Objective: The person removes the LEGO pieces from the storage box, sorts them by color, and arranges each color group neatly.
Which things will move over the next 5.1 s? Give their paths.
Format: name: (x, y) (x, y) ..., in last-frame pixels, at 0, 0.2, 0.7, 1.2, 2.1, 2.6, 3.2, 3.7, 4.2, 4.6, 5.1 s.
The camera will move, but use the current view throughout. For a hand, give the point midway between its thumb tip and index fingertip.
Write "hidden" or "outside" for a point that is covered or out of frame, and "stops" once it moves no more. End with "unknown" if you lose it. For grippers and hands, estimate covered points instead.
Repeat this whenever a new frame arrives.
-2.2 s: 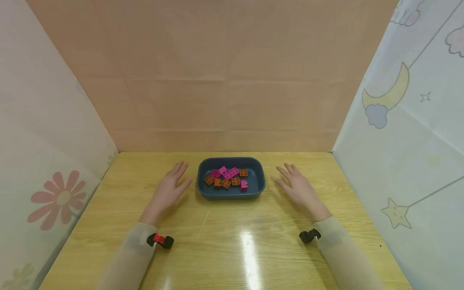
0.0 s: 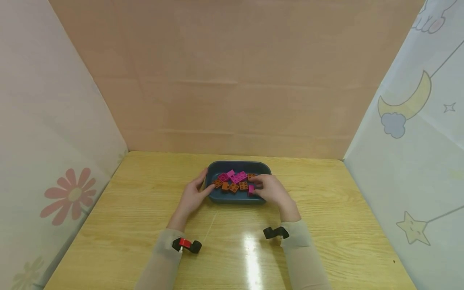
pink square LEGO brick: hidden (251, 189) (251, 189) (251, 188) (251, 180) (250, 179) (240, 190) (231, 199) (220, 211) (212, 215) (210, 218)

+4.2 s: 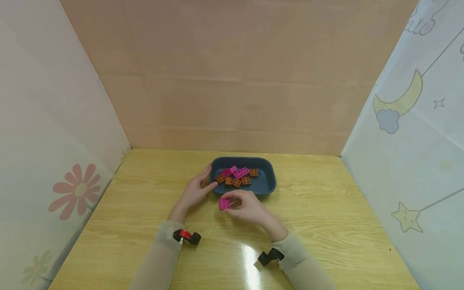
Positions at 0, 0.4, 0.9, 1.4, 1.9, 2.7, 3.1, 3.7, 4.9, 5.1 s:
pink square LEGO brick: (225, 205) (217, 208) (215, 212) stops
right hand: (225, 207) (217, 213) (214, 215) (214, 215) (215, 215) (217, 213) (224, 208) (237, 192) (246, 170) (246, 171)

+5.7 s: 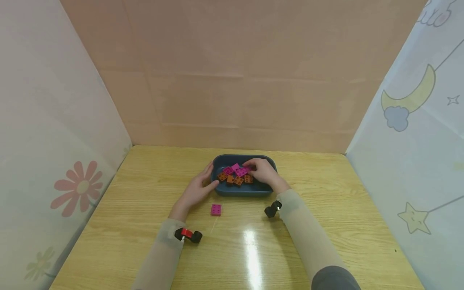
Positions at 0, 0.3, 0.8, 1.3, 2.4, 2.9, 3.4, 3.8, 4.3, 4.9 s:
pink square LEGO brick: (246, 170) (246, 170) (248, 167) (249, 170) (238, 196) (232, 208) (231, 210) stops
right hand: (249, 170) (249, 170) (250, 167) (250, 170) (241, 200) (235, 211) (233, 213) stops

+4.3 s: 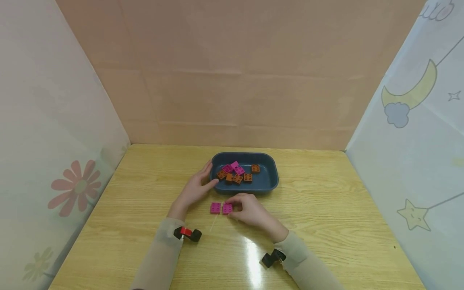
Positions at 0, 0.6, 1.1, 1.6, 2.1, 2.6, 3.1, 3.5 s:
right hand: (229, 212) (229, 212) (229, 212) (230, 211) (233, 209) (239, 202) (246, 193) (246, 180)

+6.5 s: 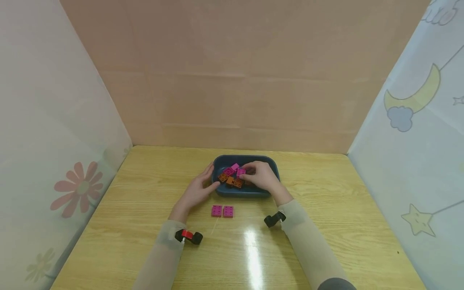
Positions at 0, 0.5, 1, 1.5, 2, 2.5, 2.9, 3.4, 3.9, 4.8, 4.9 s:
pink square LEGO brick: (241, 172) (245, 176) (248, 182) (249, 188) (248, 193) (244, 208) (244, 212) stops
right hand: (244, 174) (248, 179) (251, 185) (252, 190) (252, 197) (247, 212) stops

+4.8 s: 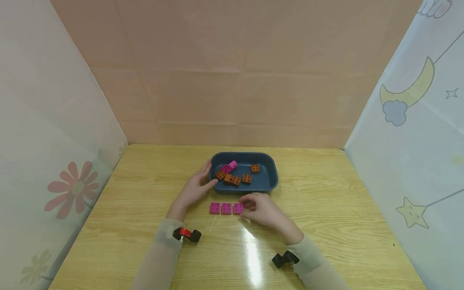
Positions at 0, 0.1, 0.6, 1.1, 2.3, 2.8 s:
right hand: (242, 211) (243, 211) (246, 204) (241, 180) (236, 166) (236, 167)

